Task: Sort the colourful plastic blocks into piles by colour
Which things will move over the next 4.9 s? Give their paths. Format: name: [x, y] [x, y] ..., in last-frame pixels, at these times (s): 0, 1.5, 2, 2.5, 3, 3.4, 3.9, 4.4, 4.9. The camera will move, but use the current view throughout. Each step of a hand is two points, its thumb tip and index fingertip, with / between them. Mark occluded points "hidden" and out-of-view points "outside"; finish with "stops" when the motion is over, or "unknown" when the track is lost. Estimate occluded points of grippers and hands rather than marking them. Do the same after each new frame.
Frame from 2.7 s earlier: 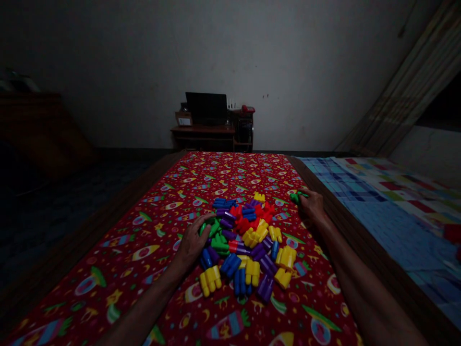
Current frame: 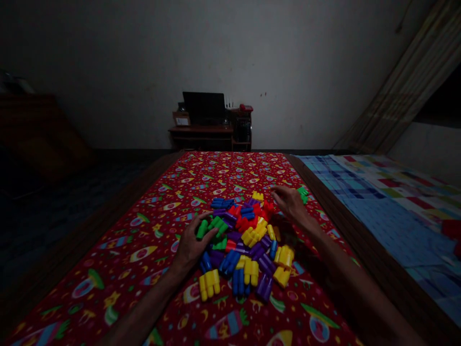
green plastic block: [202, 229] [208, 235] [213, 236] [297, 185] [299, 189] [302, 193] [302, 193] hidden hidden
green plastic block: [218, 227] hidden hidden [219, 220] [213, 214] [220, 225] [250, 206] [297, 196] [297, 196]
green plastic block: hidden hidden hidden [217, 226] [208, 220] [215, 230] [204, 216] [210, 215] [223, 222]
left hand: [216, 228]/[212, 215] [220, 232]/[209, 207] [223, 236]/[220, 212] [221, 230]/[219, 221] [216, 224]/[204, 207] [226, 232]/[219, 213] [203, 214]/[203, 216] [210, 216]/[206, 213] [217, 224]/[217, 220]
right hand: [272, 194]/[267, 193] [225, 239]/[211, 230] [221, 239]/[221, 237] [300, 184]/[298, 186] [289, 184]/[286, 188] [226, 234]/[222, 230] [251, 202]/[248, 200] [307, 197]/[304, 198] [242, 215]/[237, 209]

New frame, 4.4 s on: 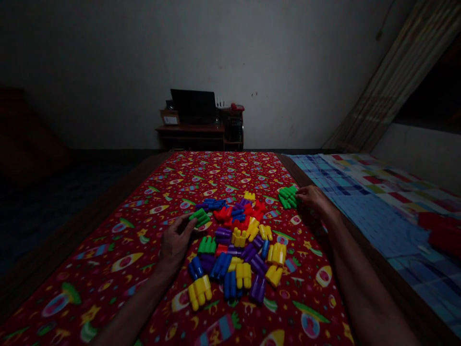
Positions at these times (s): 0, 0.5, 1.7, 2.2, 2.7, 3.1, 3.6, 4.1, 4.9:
green plastic block: [200, 218] [213, 224] [294, 193] [296, 194] [296, 194] hidden hidden hidden hidden
green plastic block: [207, 245] [207, 245] [207, 246] [208, 229] [247, 191] [294, 187] stops
red plastic block: hidden hidden hidden hidden [223, 215] [223, 215] [223, 215] [201, 225] [192, 220]
yellow three-prong block: [243, 275] [243, 275] [243, 275] [243, 275] [243, 275] [243, 275] [243, 275] [243, 275] [215, 293]
purple plastic block: [258, 288] [258, 288] [258, 288] [258, 288] [258, 288] [258, 288] [258, 288] [258, 288] [253, 307]
left hand: [200, 218]/[196, 215] [207, 227]/[207, 222] [205, 252]/[211, 238] [208, 234]/[206, 220] [209, 227]/[210, 221] [207, 227]/[209, 220] [200, 223]/[206, 220] [189, 218]/[194, 210] [186, 217]/[192, 210]
right hand: [298, 196]/[296, 197] [233, 216]/[228, 210] [300, 193]/[302, 198] [261, 196]/[260, 199] [255, 197]/[249, 196] [297, 188]/[296, 186] [265, 191]/[260, 191] [224, 197]/[217, 198] [214, 246]/[217, 222]

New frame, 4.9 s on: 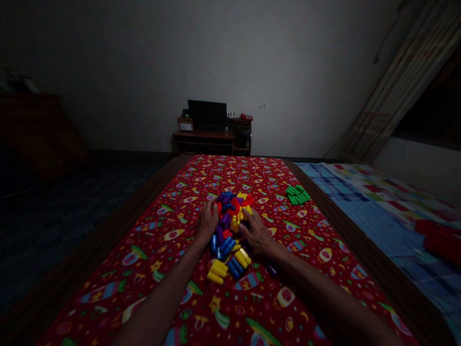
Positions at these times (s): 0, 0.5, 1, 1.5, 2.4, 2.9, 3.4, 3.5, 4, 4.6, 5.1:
red plastic block: [238, 203] [248, 199] [269, 188] stops
red plastic block: hidden [240, 204] [240, 204] [239, 203] [267, 189] hidden hidden hidden hidden hidden hidden
red plastic block: hidden [230, 201] [230, 201] [230, 201] [251, 196] [262, 193] [264, 191] [264, 191] [264, 191] [264, 191] hidden
red plastic block: [218, 208] [213, 207] [213, 206] [213, 206] [216, 207] [214, 207] [221, 207] [223, 207] [260, 188] stops
red plastic block: hidden hidden hidden hidden hidden [222, 215] [221, 212] [220, 211] [219, 208] [225, 206] [265, 191]
left hand: [215, 204]/[218, 200] [210, 204]/[213, 200] [210, 205]/[212, 201] [210, 205]/[212, 201] [219, 206]/[221, 202] [216, 206]/[215, 203] [221, 203]/[223, 208] [221, 203]/[225, 209] [219, 210]/[220, 205] [222, 208]/[219, 202] [220, 210]/[219, 211]
right hand: [239, 226]/[240, 210] [249, 203]/[245, 198] [271, 188]/[271, 189] [243, 209]/[237, 207] [234, 206]/[227, 201] [265, 191]/[262, 192] [232, 209]/[225, 201] [228, 214]/[221, 205] [261, 191]/[264, 193] [235, 205]/[230, 198] [266, 185]/[261, 182]

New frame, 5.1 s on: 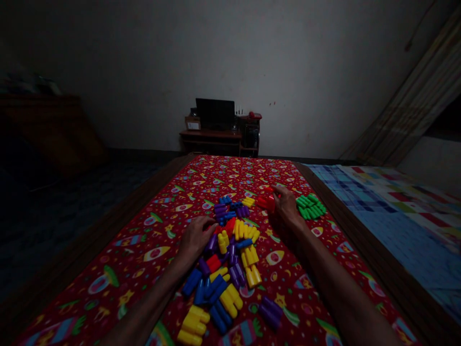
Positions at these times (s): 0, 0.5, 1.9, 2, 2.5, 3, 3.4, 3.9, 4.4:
red plastic block: [218, 230] [210, 227] [274, 209] [281, 208] hidden hidden hidden hidden hidden
red plastic block: hidden [226, 234] [229, 223] [234, 226] [280, 202] hidden hidden hidden [281, 207]
red plastic block: [231, 225] [231, 225] hidden hidden [230, 225] [226, 225] [258, 197] [271, 198] [274, 202]
left hand: [216, 224]/[215, 224] [213, 218]/[210, 215] [226, 225]/[226, 220] [229, 227]/[231, 223] [227, 235]/[231, 223] [220, 225]/[225, 217] [223, 225]/[225, 224] [218, 239]/[219, 232] [207, 247]/[207, 241]
right hand: [272, 193]/[267, 190] [263, 198]/[256, 195] [253, 207]/[254, 215] [233, 223]/[238, 229] [281, 195]/[282, 195] [251, 204]/[251, 207] [258, 199]/[261, 205] [276, 191]/[274, 191] [221, 264]/[219, 259]

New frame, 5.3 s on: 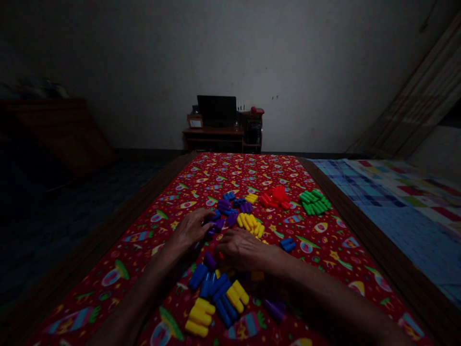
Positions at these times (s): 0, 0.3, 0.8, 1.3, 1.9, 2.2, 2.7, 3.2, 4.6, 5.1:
small red plastic block: [220, 256] [226, 228] [229, 221] [275, 181] [278, 192] [280, 192] hidden hidden hidden hidden
yellow three-prong block: [200, 317] [200, 317] [200, 317] [200, 317] [200, 317] [202, 321] [210, 287] [216, 263] hidden hidden
left hand: [212, 223]/[216, 217] [222, 220]/[224, 220] [232, 226]/[226, 210] [229, 224]/[230, 215] [216, 213]/[219, 207] [226, 288]/[234, 252] [239, 275]/[252, 260] [231, 189]/[235, 192] [242, 233]/[243, 234] [248, 240]/[265, 230]
right hand: [221, 263]/[221, 259] [231, 227]/[226, 222] [231, 225]/[227, 220] [276, 184]/[275, 180] [280, 185]/[276, 186] [272, 220]/[264, 212] [256, 295]/[250, 245] [251, 232]/[250, 214] [267, 235]/[258, 228] [266, 246]/[256, 241]

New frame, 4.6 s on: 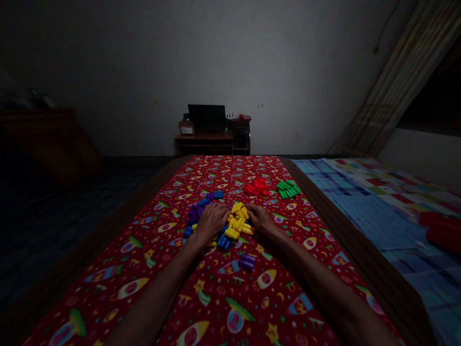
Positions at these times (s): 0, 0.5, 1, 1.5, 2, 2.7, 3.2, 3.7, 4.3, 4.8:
yellow plastic block: hidden [244, 215] [297, 200] [301, 201] stops
yellow plastic block: hidden hidden [240, 206] [248, 209] [249, 208] [294, 203] stops
yellow plastic block: hidden hidden [242, 216] [242, 216] [242, 216] [238, 210] [250, 212] [292, 206] [296, 207] [296, 207]
yellow plastic block: hidden hidden [238, 227] [238, 227] [238, 227] [238, 227] [239, 226] [240, 226] [258, 216] [309, 211]
left hand: [229, 213]/[230, 215] [234, 219]/[247, 211] [236, 214]/[238, 211] [238, 211]/[243, 210] [239, 219]/[243, 214] [239, 212]/[239, 207] [248, 214]/[251, 207] [238, 230]/[244, 222] [248, 218]/[252, 212] [234, 226]/[239, 227]
right hand: [248, 213]/[241, 209] [247, 219]/[239, 217] [301, 200]/[298, 203] [254, 206]/[251, 201] [254, 215]/[253, 215] [301, 205]/[302, 211] [252, 211]/[248, 210] [293, 203]/[293, 202] [256, 209]/[255, 213] [309, 207]/[307, 209]

